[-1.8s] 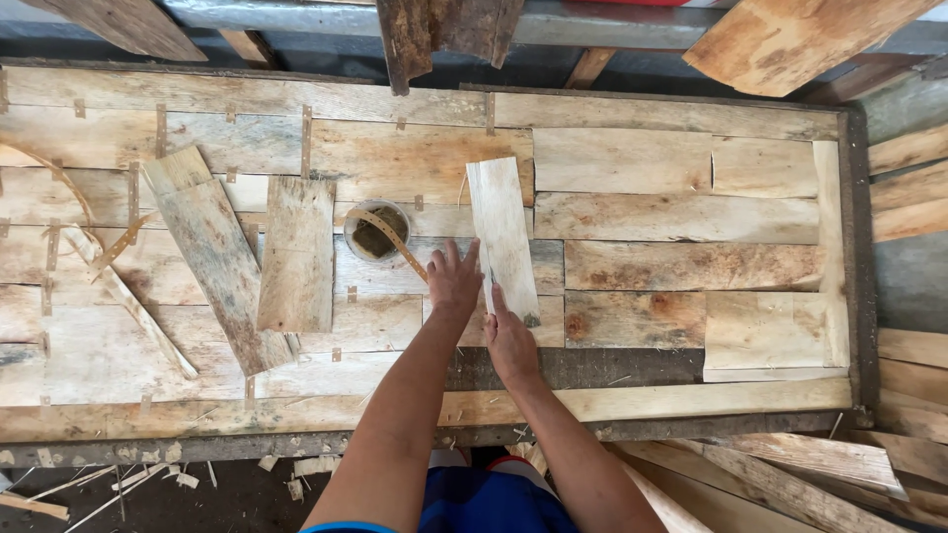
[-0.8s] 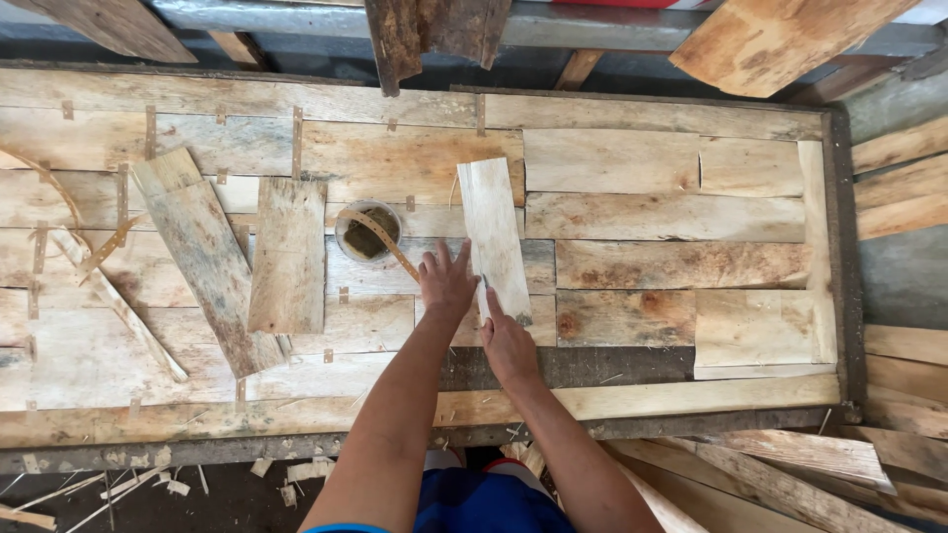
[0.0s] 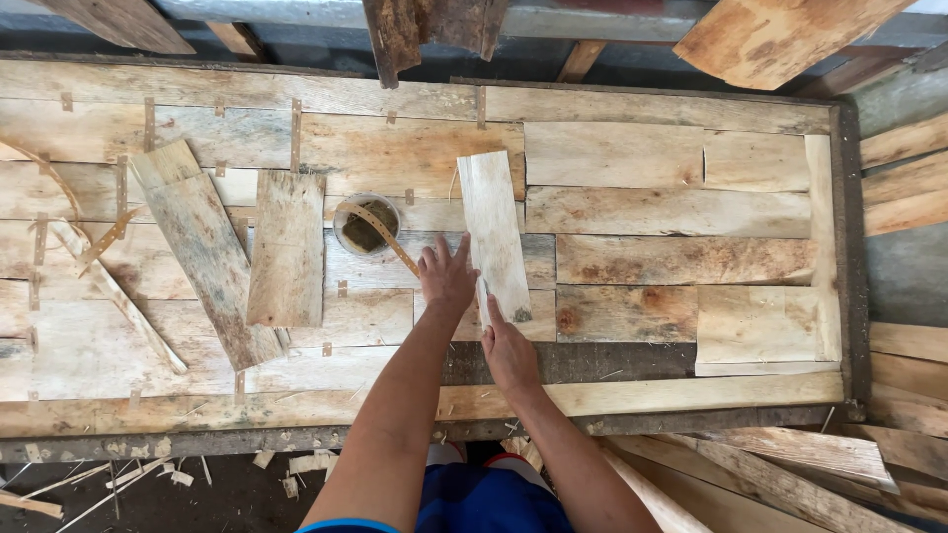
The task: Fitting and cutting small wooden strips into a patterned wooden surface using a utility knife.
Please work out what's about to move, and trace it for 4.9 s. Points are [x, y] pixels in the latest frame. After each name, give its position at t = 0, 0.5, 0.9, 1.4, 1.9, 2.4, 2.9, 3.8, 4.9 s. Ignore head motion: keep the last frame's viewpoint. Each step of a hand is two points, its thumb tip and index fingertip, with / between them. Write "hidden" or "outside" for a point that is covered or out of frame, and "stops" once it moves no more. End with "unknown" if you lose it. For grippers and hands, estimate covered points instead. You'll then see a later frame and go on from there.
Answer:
wide pale wood veneer piece: [495, 235] [496, 236] [496, 235] [496, 236] [500, 236] [504, 246] [504, 246] [511, 256] [578, 295]
thin pale wood strip: hidden hidden hidden hidden [474, 242] [475, 241] [476, 238] [456, 226] [459, 241]
red utility knife: [492, 306] [493, 313] [493, 320] [495, 330] [497, 343] [515, 367] [533, 313] [551, 321] [598, 350]
left hand: [476, 273]/[465, 232] [476, 273]/[465, 233] [476, 272]/[466, 232] [476, 272]/[466, 233] [476, 271]/[465, 232] [478, 271]/[464, 231] [493, 294]/[474, 257] [474, 300]/[469, 290] [532, 345]/[536, 338]
right hand: [486, 330]/[494, 295] [488, 337]/[496, 303] [489, 343]/[497, 308] [490, 355]/[499, 319] [492, 369]/[501, 332] [511, 391]/[517, 353] [524, 325]/[541, 315] [530, 327]/[543, 323] [570, 355]/[573, 351]

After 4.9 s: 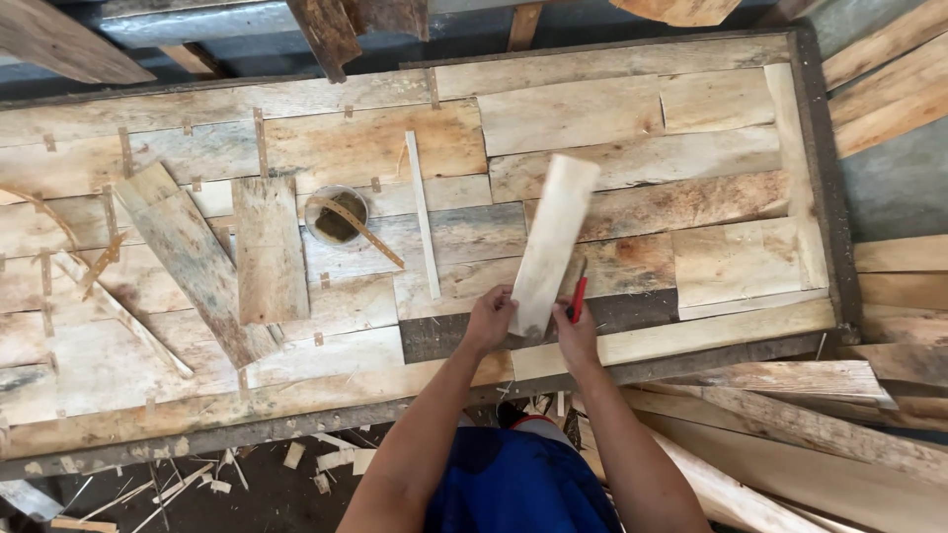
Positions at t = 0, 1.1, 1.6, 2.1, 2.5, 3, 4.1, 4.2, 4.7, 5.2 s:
wide pale wood veneer piece: [552, 246] [586, 312] [594, 312] [586, 313] [525, 319] [499, 320] [505, 320] [513, 320] [554, 315] [556, 316]
red utility knife: [579, 295] [684, 308] [691, 305] [685, 306] [626, 310] [595, 310] [605, 312] [613, 310] [644, 314] [641, 314]
left hand: [515, 301]/[519, 294] [524, 313]/[502, 292] [528, 325]/[515, 304] [518, 327]/[509, 307] [465, 335]/[453, 318] [450, 347]/[431, 324] [451, 340]/[433, 321] [457, 336]/[440, 322] [504, 337]/[488, 315] [515, 347]/[492, 312]
right hand: [553, 304]/[556, 300] [664, 312]/[676, 304] [670, 314]/[675, 311] [664, 316]/[669, 313] [610, 318]/[615, 315] [581, 322]/[588, 316] [586, 321]/[593, 317] [594, 320]/[601, 318] [619, 325]/[644, 313] [618, 329]/[643, 311]

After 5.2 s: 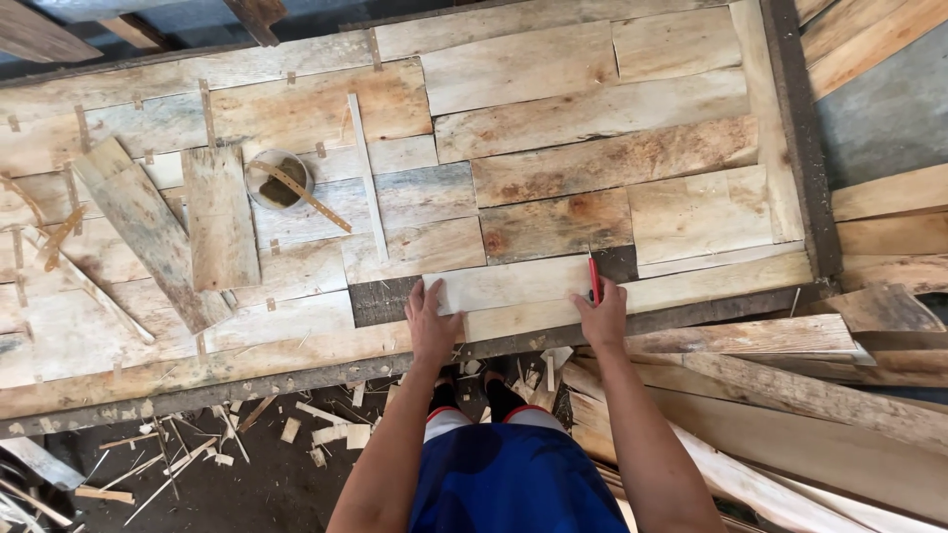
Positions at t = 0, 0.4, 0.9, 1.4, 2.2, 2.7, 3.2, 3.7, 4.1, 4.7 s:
wide pale wood veneer piece: [508, 284] [509, 283] [507, 283] [508, 284] [533, 279] [544, 276] stops
red utility knife: [594, 280] [595, 278] [590, 279] [593, 280] [636, 276] [656, 276] stops
left hand: [463, 314]/[439, 280] [467, 324]/[444, 277] [474, 337]/[446, 278] [476, 337]/[448, 279] [481, 323]/[468, 282] [478, 318]/[480, 284] [478, 317]/[480, 285] [471, 308]/[472, 277] stops
right hand: [570, 296]/[597, 277] [572, 295]/[598, 277] [560, 306]/[600, 272] [562, 305]/[602, 273] [618, 282]/[637, 278] [637, 280]/[650, 278] stops

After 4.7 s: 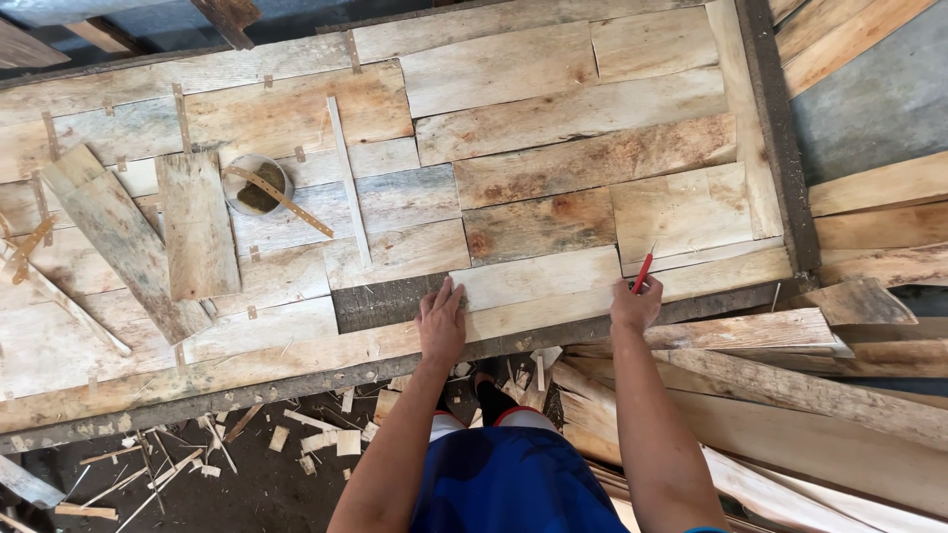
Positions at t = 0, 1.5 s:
wide pale wood veneer piece: [535, 278] [458, 261]
red utility knife: [643, 272] [559, 225]
left hand: [460, 313]/[460, 288] [422, 283]/[421, 279]
right hand: [619, 278]/[642, 277] [542, 232]/[552, 230]

